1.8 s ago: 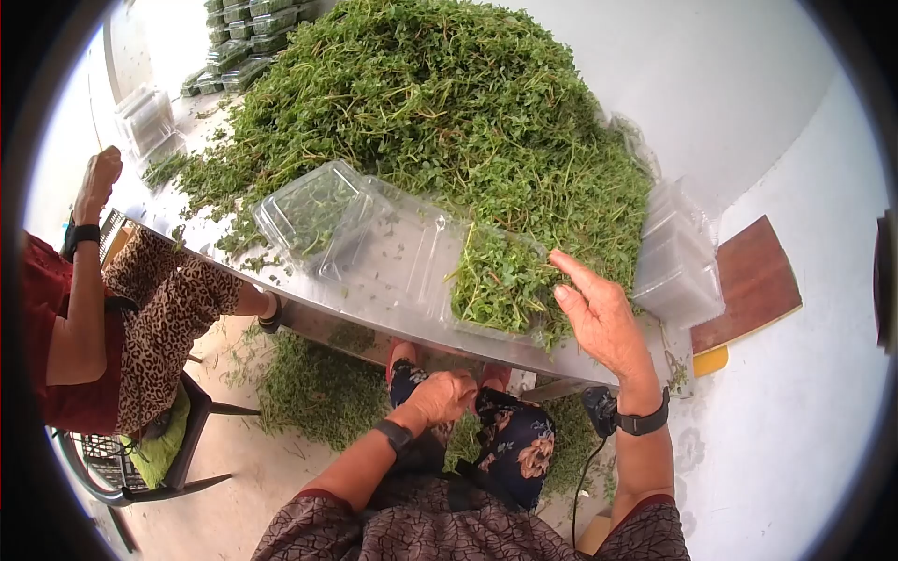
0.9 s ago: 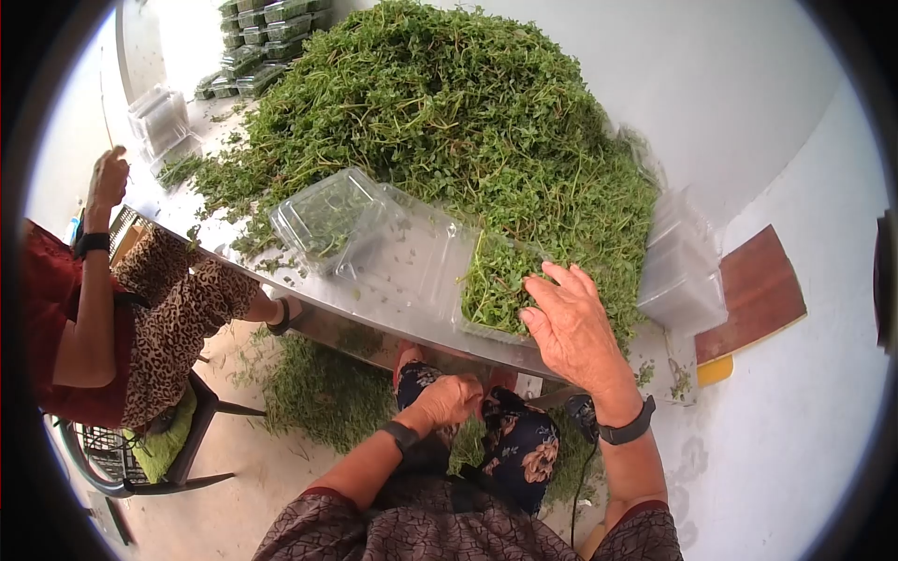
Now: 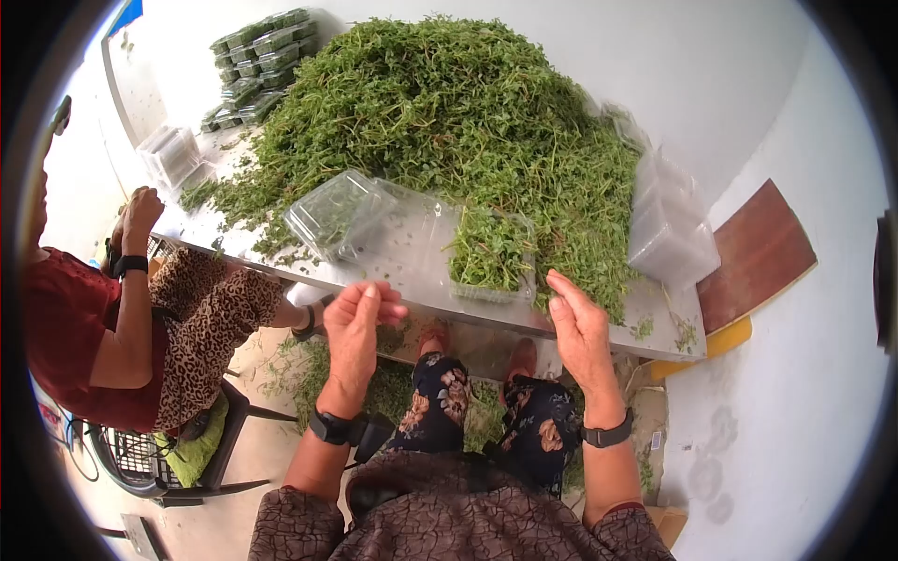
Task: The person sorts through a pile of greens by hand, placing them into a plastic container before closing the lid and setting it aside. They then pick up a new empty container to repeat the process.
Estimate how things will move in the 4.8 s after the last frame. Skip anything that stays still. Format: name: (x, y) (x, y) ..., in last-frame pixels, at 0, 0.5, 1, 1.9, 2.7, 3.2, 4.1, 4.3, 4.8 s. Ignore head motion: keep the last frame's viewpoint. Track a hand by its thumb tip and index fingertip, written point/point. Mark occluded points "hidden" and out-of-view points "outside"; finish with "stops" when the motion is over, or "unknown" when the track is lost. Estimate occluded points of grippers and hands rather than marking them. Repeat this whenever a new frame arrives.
left hand: (370, 286)/(387, 287) (392, 279)/(400, 274) (485, 287)/(489, 268) (481, 286)/(484, 276) (353, 293)/(363, 285) (382, 250)/(376, 239) (436, 284)/(387, 224) (474, 298)/(452, 238) (473, 279)/(455, 242)
right hand: (551, 298)/(552, 277) (547, 306)/(546, 281) (496, 301)/(499, 272) (505, 296)/(509, 273) (558, 291)/(559, 265) (550, 303)/(556, 279) (532, 276)/(539, 250) (527, 280)/(533, 251) (537, 297)/(544, 252)

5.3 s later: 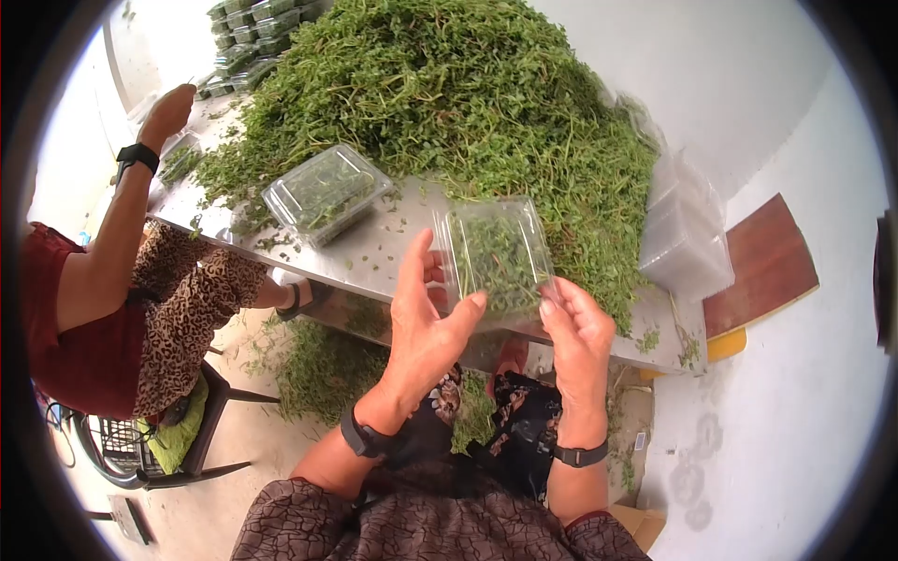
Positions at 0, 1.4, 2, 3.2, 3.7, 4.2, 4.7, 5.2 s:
clear plastic clamshell container: (494, 261) (492, 282) (484, 274) (487, 276) (483, 276) (493, 273) (498, 277) (496, 285)
left hand: (476, 295)/(430, 234) (437, 275)/(431, 223) (441, 266)/(441, 226) (442, 266)/(444, 230) (441, 261)/(445, 229) (438, 255)/(442, 229) (440, 257)/(443, 233) (441, 263)/(441, 228)
right hand: (542, 303)/(547, 277) (559, 292)/(552, 273) (550, 287)/(506, 255) (546, 279)/(511, 250) (539, 274)/(517, 263) (539, 285)/(548, 236) (559, 296)/(561, 277) (560, 305)/(564, 288)

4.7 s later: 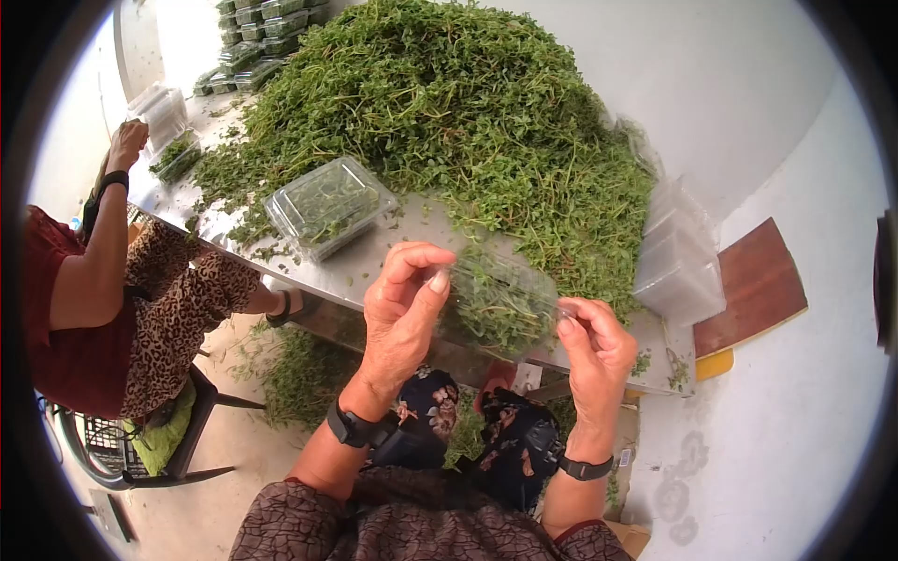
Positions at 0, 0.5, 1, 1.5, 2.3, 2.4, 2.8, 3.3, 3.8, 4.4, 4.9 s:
clear plastic clamshell container: (501, 302) (498, 309) (498, 311) (499, 309) (498, 314) (500, 312) (501, 320) (498, 313) (525, 308) (521, 306) (504, 278)
left hand: (447, 281)/(451, 257) (448, 287)/(449, 252) (451, 284)/(450, 260) (449, 280)/(450, 265) (444, 281)/(450, 272) (442, 281)/(450, 275) (443, 285)/(450, 282) (445, 271)/(454, 276) (428, 291)/(452, 277) (502, 358)/(476, 296) (452, 286)/(446, 260)
right hand: (559, 321)/(562, 304) (560, 330)/(564, 314) (557, 332)/(561, 316) (557, 330)/(561, 317) (558, 328)/(565, 324) (557, 327)/(565, 323) (558, 332)/(567, 332) (560, 322)/(562, 322) (596, 325)/(586, 328) (573, 348)/(563, 354) (614, 338)/(600, 350)

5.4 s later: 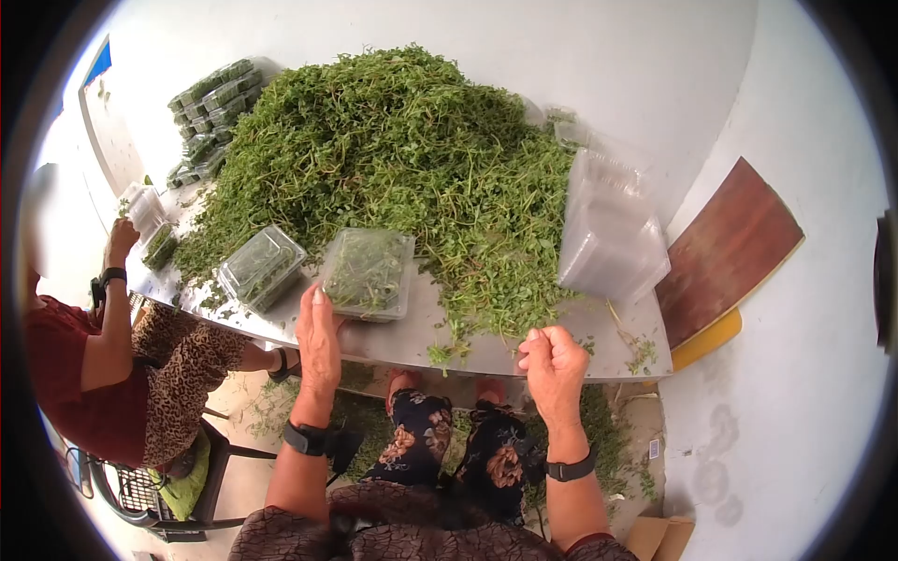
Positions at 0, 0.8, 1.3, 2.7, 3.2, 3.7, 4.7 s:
left hand: (314, 294)/(326, 281) (327, 303)/(328, 290) (329, 302)/(328, 284) (332, 303)/(330, 281) (333, 302)/(333, 281) (327, 300)/(334, 287) (313, 296)/(329, 286)
right hand: (532, 331)/(528, 346) (533, 328)/(527, 341) (540, 324)/(535, 339) (560, 327)/(553, 341) (563, 323)/(557, 338) (545, 325)/(537, 339) (536, 326)/(536, 346)

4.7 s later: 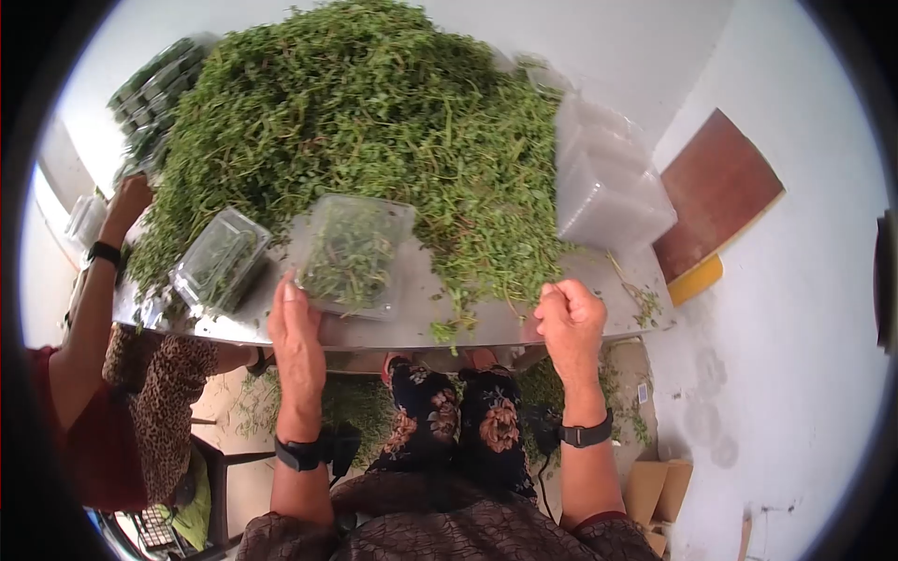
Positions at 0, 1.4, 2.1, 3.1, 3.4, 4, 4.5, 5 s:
clear plastic clamshell container: (352, 255) (130, 255) stops
clear plastic clamshell container: hidden hidden hidden (607, 154) (603, 153) (605, 133) (539, 57) (390, 243)
left hand: (286, 285)/(301, 268) (152, 290)/(122, 277) (343, 285)/(340, 278) (344, 286)/(343, 279) (343, 286)/(341, 278) (343, 288)/(343, 280) (347, 285)/(343, 278) (347, 286)/(340, 270)
right hand: (542, 287)/(544, 308) (539, 288)/(545, 307) (628, 184)/(629, 173) (629, 180)/(626, 177) (644, 156)/(633, 139) (645, 136)/(642, 126) (631, 147)/(633, 124) (399, 323)/(381, 303)

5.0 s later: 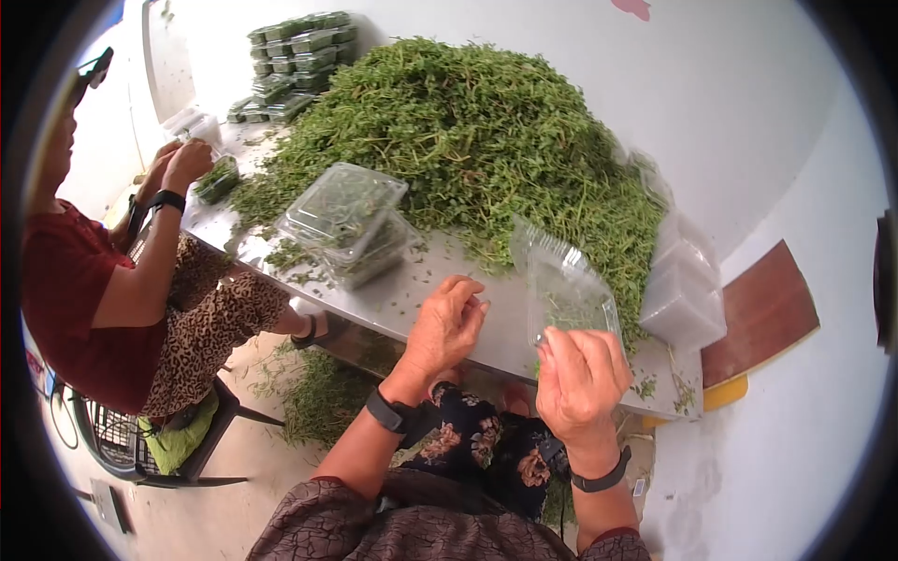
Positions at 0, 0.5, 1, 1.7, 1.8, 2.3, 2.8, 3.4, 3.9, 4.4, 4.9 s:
clear plastic clamshell container: (567, 292) (555, 301) (542, 298) (509, 291) (508, 288) (465, 268) (465, 296) (417, 315) (456, 290) (467, 263) (467, 263)
left hand: (480, 308)/(477, 293) (411, 257)/(399, 227) (516, 377)/(488, 303) (491, 350)/(441, 294) (481, 345)/(432, 294) (394, 297)/(365, 253) (376, 307)/(362, 256) (316, 331)/(312, 285) (357, 283)/(360, 259) (410, 291)/(386, 246) (488, 324)/(508, 299)
right hand: (545, 350)/(552, 331) (523, 367)/(529, 354) (486, 354)/(497, 330) (436, 402)/(444, 363) (468, 419)/(478, 387) (519, 384)/(524, 343) (568, 317)/(565, 285) (501, 276)/(478, 251) (586, 299)/(576, 292) (616, 327)/(614, 292) (624, 299)/(620, 296)

